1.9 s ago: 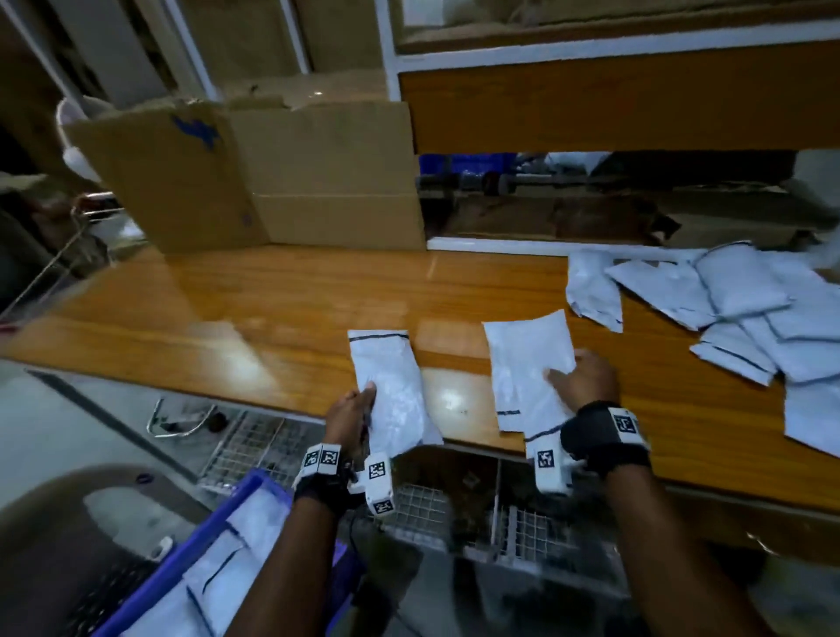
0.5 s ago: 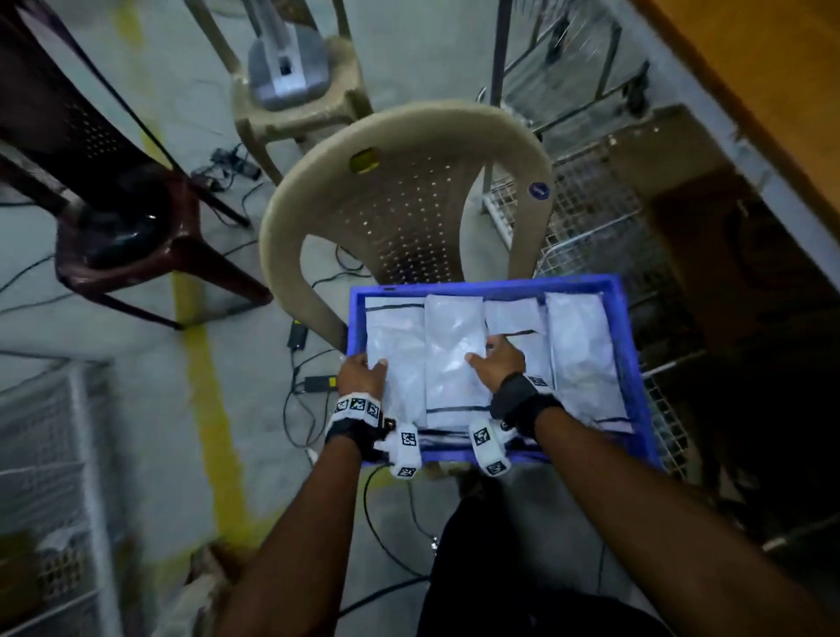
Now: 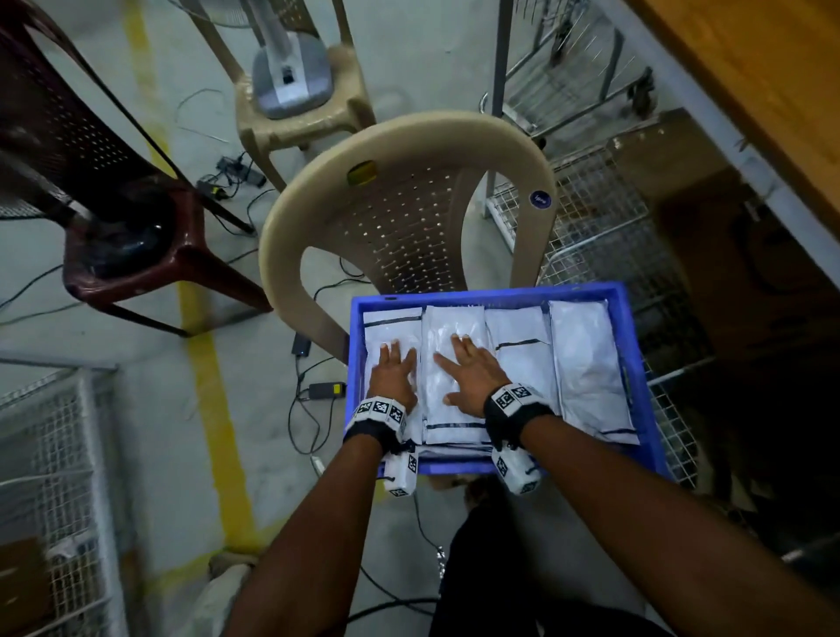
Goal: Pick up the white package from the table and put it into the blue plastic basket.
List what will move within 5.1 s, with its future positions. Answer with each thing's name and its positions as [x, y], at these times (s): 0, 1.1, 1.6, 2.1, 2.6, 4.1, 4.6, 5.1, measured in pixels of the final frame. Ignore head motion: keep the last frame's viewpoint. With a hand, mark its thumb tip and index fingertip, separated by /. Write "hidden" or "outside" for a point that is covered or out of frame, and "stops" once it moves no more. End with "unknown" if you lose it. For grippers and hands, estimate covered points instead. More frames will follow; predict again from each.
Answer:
white package with black stripe: [455, 368] [502, 402] stops
left hand: [409, 389]/[410, 346] outside outside outside outside outside outside outside/[778, 418]
right hand: [444, 396]/[438, 349] outside outside outside outside outside outside outside

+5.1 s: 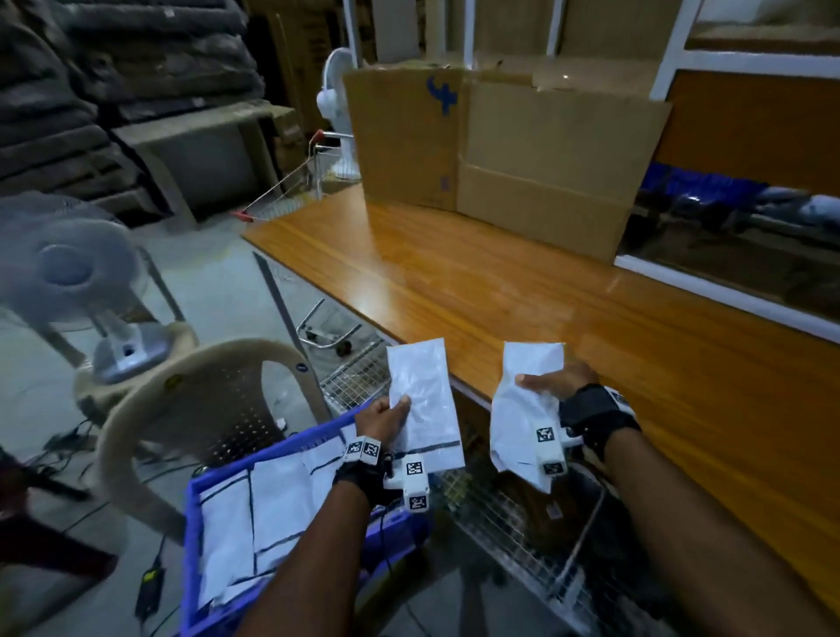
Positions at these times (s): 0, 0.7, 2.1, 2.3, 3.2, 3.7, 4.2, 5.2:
flat white package with black stripe: [424, 403] [264, 481] [287, 498] stops
crumpled white package: [528, 410] [344, 443] [331, 483] [329, 479] [332, 470] stops
puffy white package: outside outside outside outside outside outside outside [822, 425]
left hand: [409, 401]/[403, 417] [241, 481]/[241, 495] [297, 511]/[290, 478] [296, 498]/[287, 471] [531, 366]/[529, 369] [718, 442]/[704, 432] [748, 458]/[716, 425] [760, 426]/[741, 434]
right hand: [511, 375]/[543, 376] [345, 432]/[355, 429] [335, 503]/[325, 463] [333, 486]/[329, 449] [587, 374]/[587, 377] outside outside outside

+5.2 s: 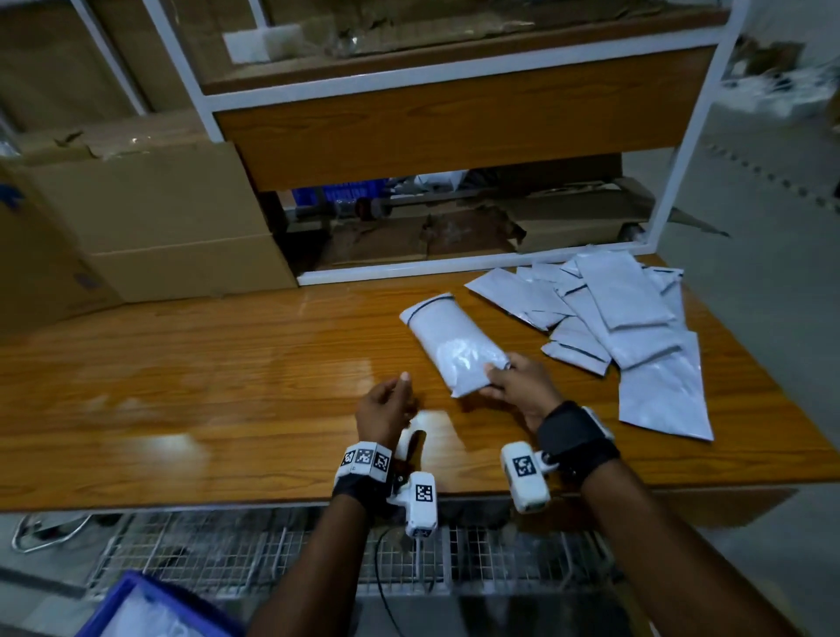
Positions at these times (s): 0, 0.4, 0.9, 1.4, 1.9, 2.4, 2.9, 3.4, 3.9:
puffy white package: [453, 344] [424, 383] [427, 383] [406, 386] [329, 414] [276, 441] [80, 600] outside outside
plain flat white package: [623, 289] [623, 289] [618, 276] [508, 291] [410, 376] [368, 402] [148, 527] outside outside
left hand: [407, 376]/[408, 386] [425, 385]/[406, 397] [425, 387]/[403, 405] [406, 392]/[383, 412] [329, 418]/[314, 447] [275, 446]/[262, 460] [87, 615]/[99, 628] outside outside
right hand: [486, 365]/[486, 359] [474, 394]/[479, 393] [594, 303]/[632, 286] [535, 334]/[531, 308] [415, 380]/[429, 370] [368, 404]/[391, 388] [170, 506]/[176, 510] outside outside

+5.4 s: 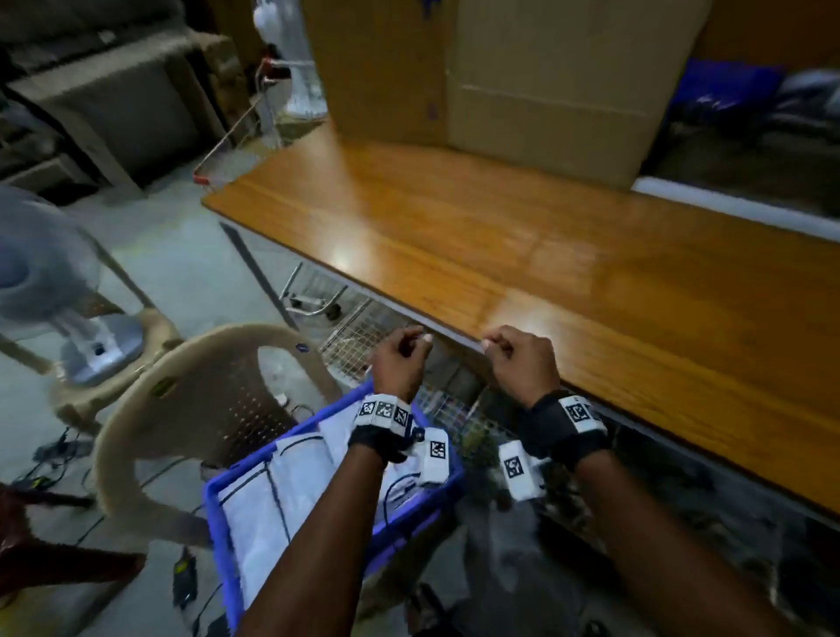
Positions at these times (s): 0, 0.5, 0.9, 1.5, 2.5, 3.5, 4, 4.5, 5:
glossy white package: outside outside outside outside [750, 364] [747, 372] [727, 373] [672, 345] [442, 354]
long white package with black stripe: outside outside outside outside outside outside outside [823, 323] [501, 325]
left hand: [427, 341]/[423, 336] [691, 372]/[682, 371] [770, 373]/[750, 377] [709, 348]/[686, 363] [761, 353]/[706, 374] [746, 380]/[715, 380] [721, 376]/[698, 377] [672, 342]/[650, 358] [437, 358]/[432, 362]
right hand: [484, 344]/[480, 341] outside outside outside [771, 408]/[773, 394] outside outside outside [526, 325]/[531, 340]

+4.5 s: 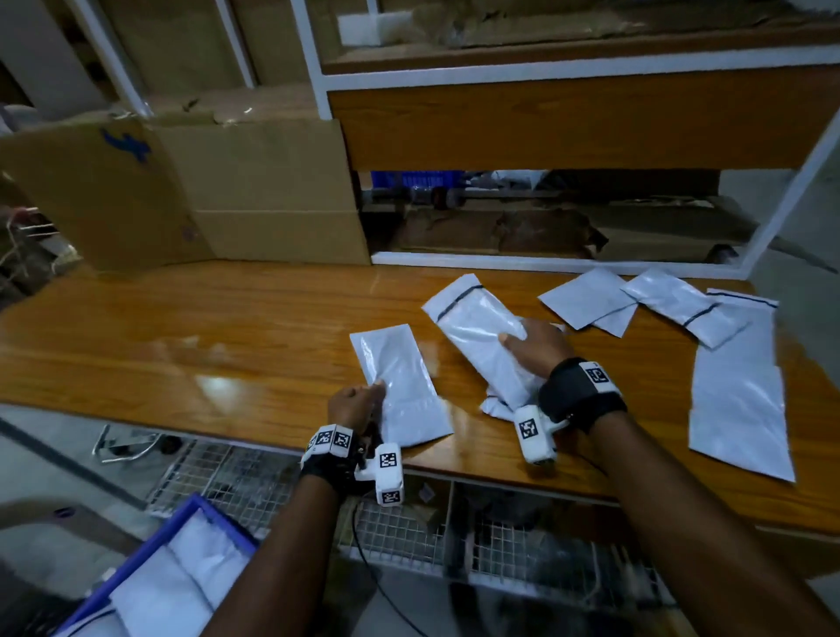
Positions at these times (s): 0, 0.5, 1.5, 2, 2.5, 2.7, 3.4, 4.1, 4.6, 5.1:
glossy white package: [400, 384] [205, 462] [160, 618] [176, 617] [171, 618] [155, 609] stops
long white package with black stripe: [483, 335] [240, 417] [205, 564] [208, 560] [202, 564] [206, 558] stops
white package with black stripe: [499, 402] [499, 402] [499, 402] [499, 402] [499, 402] [499, 402] [499, 402] [504, 400] [526, 399] [443, 405]
wide glossy white package: [740, 415] [740, 415] [740, 415] [740, 415] [740, 415] [740, 415] [740, 415] [740, 415] [696, 405] [548, 414]
left hand: [386, 384]/[375, 402] [178, 472]/[182, 477] [127, 634]/outside [174, 636]/[150, 597] [174, 614]/[146, 586] [156, 566]/[143, 559] [335, 419]/[329, 418] [495, 385]/[466, 415] [522, 398]/[492, 412] [441, 404]/[414, 422]
right hand: [499, 333]/[513, 331] [258, 410]/[269, 422] [211, 560]/[227, 541] [209, 581]/[189, 558] [202, 575]/[193, 545] [200, 537]/[198, 522] [424, 389]/[428, 375] [533, 412]/[534, 389] [683, 415]/[692, 409] [551, 419]/[598, 393]

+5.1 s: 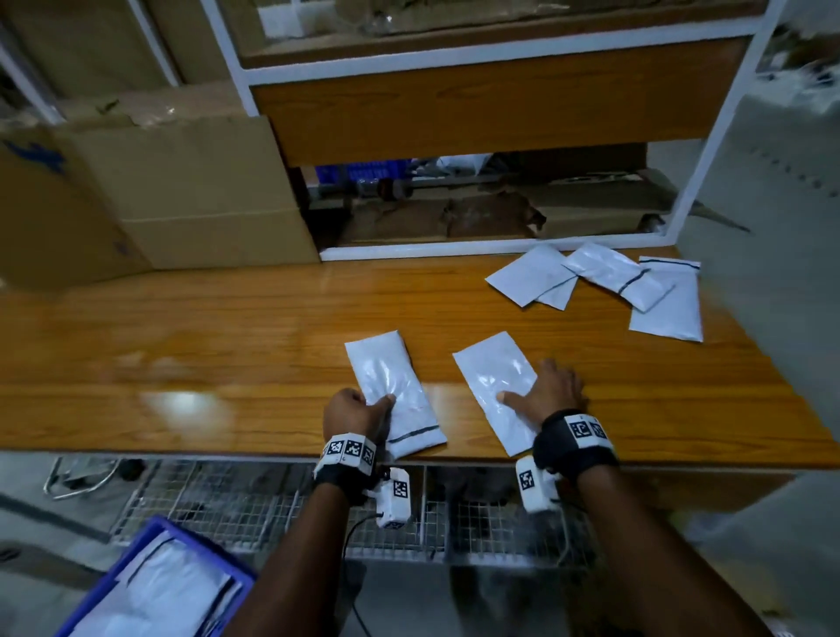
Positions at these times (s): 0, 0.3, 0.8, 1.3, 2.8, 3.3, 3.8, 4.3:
white package with black stripe: [395, 393] [316, 417] [141, 523] outside outside outside stops
wide glossy white package: [501, 390] [432, 395] [236, 441] outside outside outside outside outside
left hand: [394, 392]/[369, 413] [315, 416]/[292, 437] [140, 534]/[115, 539] outside outside outside outside [116, 594]/[117, 594]
right hand: [499, 394]/[542, 364] [417, 405]/[451, 362] [214, 444]/[222, 438] outside outside outside outside [177, 533]/[174, 532]

